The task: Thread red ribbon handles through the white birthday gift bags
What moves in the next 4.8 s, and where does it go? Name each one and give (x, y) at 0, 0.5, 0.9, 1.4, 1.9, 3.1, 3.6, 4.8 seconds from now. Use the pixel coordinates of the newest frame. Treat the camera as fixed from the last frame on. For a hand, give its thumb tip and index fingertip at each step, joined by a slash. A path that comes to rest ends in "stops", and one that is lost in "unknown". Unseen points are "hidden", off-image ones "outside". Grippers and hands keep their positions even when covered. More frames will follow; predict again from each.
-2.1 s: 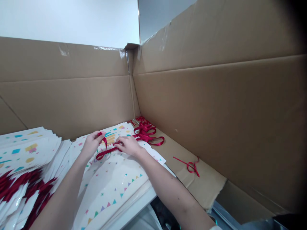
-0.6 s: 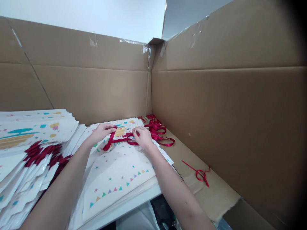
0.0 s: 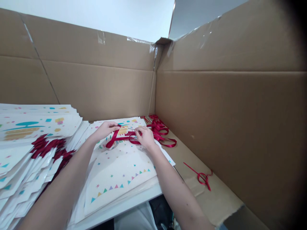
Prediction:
white birthday gift bag: (120, 161) (120, 161) (120, 161) (120, 161) (120, 161) (116, 159) (116, 155) (118, 133)
red ribbon: (122, 138) (123, 138) (123, 138) (124, 138) (126, 137) (132, 135) (133, 134) (128, 134)
thin metal threading rod: (131, 130) (139, 132) (145, 134) (154, 137) (158, 143) (160, 147) (162, 148) (150, 149)
left hand: (121, 128)/(120, 129) (119, 125)/(119, 125) (119, 126)/(119, 124) (120, 129)/(119, 132) (122, 128)/(122, 129) (96, 143)/(93, 138) (99, 135)/(101, 130) (110, 125)/(104, 116)
right hand: (137, 131)/(134, 131) (135, 132)/(133, 134) (136, 132)/(133, 133) (136, 131)/(134, 131) (134, 133)/(132, 134) (128, 142)/(126, 144) (132, 140)/(130, 141) (119, 154)/(117, 157)

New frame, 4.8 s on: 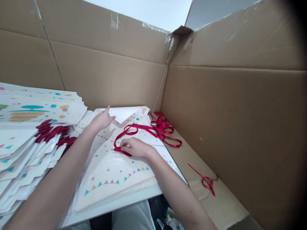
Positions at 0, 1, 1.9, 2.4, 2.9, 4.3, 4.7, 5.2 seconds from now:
white birthday gift bag: (122, 127) (115, 121) stops
red ribbon: (133, 128) (154, 127) (148, 129) (150, 127) (152, 125) hidden (151, 127) (153, 127)
thin metal threading rod: (156, 146) (191, 143) (180, 153) (180, 156) (181, 156) hidden (180, 156) (181, 156)
left hand: (115, 117)/(109, 107) (123, 138)/(128, 133) (131, 140)/(131, 139) (132, 139)/(130, 139) stops
right hand: (123, 148)/(121, 150) (156, 114)/(153, 115) (141, 142)/(140, 143) stops

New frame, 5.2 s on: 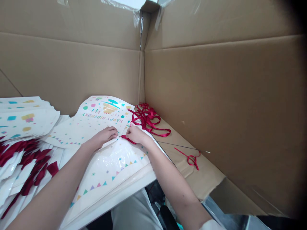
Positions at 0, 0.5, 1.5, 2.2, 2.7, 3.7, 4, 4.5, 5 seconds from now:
red ribbon: (136, 121) (136, 121) (136, 123) (136, 125) (140, 141) (138, 145) (139, 144) (144, 145) (140, 145)
thin metal threading rod: (166, 144) (165, 146) (167, 143) (165, 145) (181, 152) (153, 147) hidden hidden hidden
right hand: (129, 136)/(129, 138) (126, 137)/(126, 140) (131, 140)/(129, 137) (133, 144)/(130, 139) (149, 144)/(146, 146) (131, 142)/(129, 142) (138, 152)/(140, 145) (158, 149)/(155, 152) (153, 150)/(149, 147)

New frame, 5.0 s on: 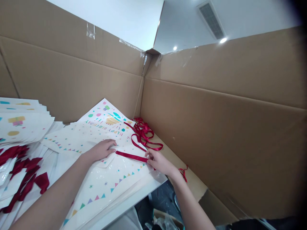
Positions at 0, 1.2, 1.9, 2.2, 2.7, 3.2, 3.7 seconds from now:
white birthday gift bag: (95, 132) (111, 141) (109, 143) (109, 142) (108, 141) (111, 144) (116, 142)
red ribbon: (137, 157) (144, 163) (145, 148) (145, 146) (145, 144) (148, 155) (148, 155)
left hand: (116, 149)/(117, 147) (129, 159)/(133, 155) (129, 159)/(133, 155) (129, 159)/(133, 154) (132, 159)/(135, 153) (78, 142)/(76, 140) (78, 144)/(74, 144)
right hand: (150, 162)/(146, 159) (152, 169)/(150, 166) (141, 165)/(138, 160) (138, 161)/(137, 157) (141, 157)/(139, 156) (113, 168)/(116, 157) (113, 168)/(116, 158)

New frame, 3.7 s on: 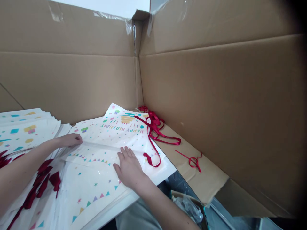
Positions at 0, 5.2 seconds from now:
white birthday gift bag: (118, 137) (107, 111)
red ribbon: (153, 146) (82, 103)
left hand: (82, 144)/(80, 143) outside
right hand: (114, 164)/(118, 154) (145, 119)/(141, 112)

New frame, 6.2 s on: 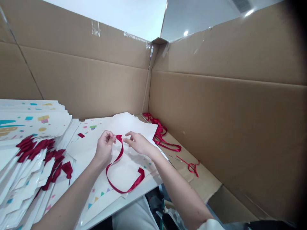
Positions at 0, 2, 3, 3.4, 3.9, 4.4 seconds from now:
white birthday gift bag: (118, 144) (121, 143) (115, 139) stops
red ribbon: (110, 176) (212, 139) (158, 177) stops
thin metal threading rod: hidden (241, 137) (200, 179) (200, 181) (200, 184) (202, 188)
left hand: (116, 136)/(113, 139) (128, 153)/(128, 145) (136, 157)/(136, 156) (135, 157)/(135, 157) (136, 156)/(134, 157) (135, 153)/(133, 157)
right hand: (124, 139)/(125, 136) (256, 94)/(252, 100) (145, 159)/(145, 163) stops

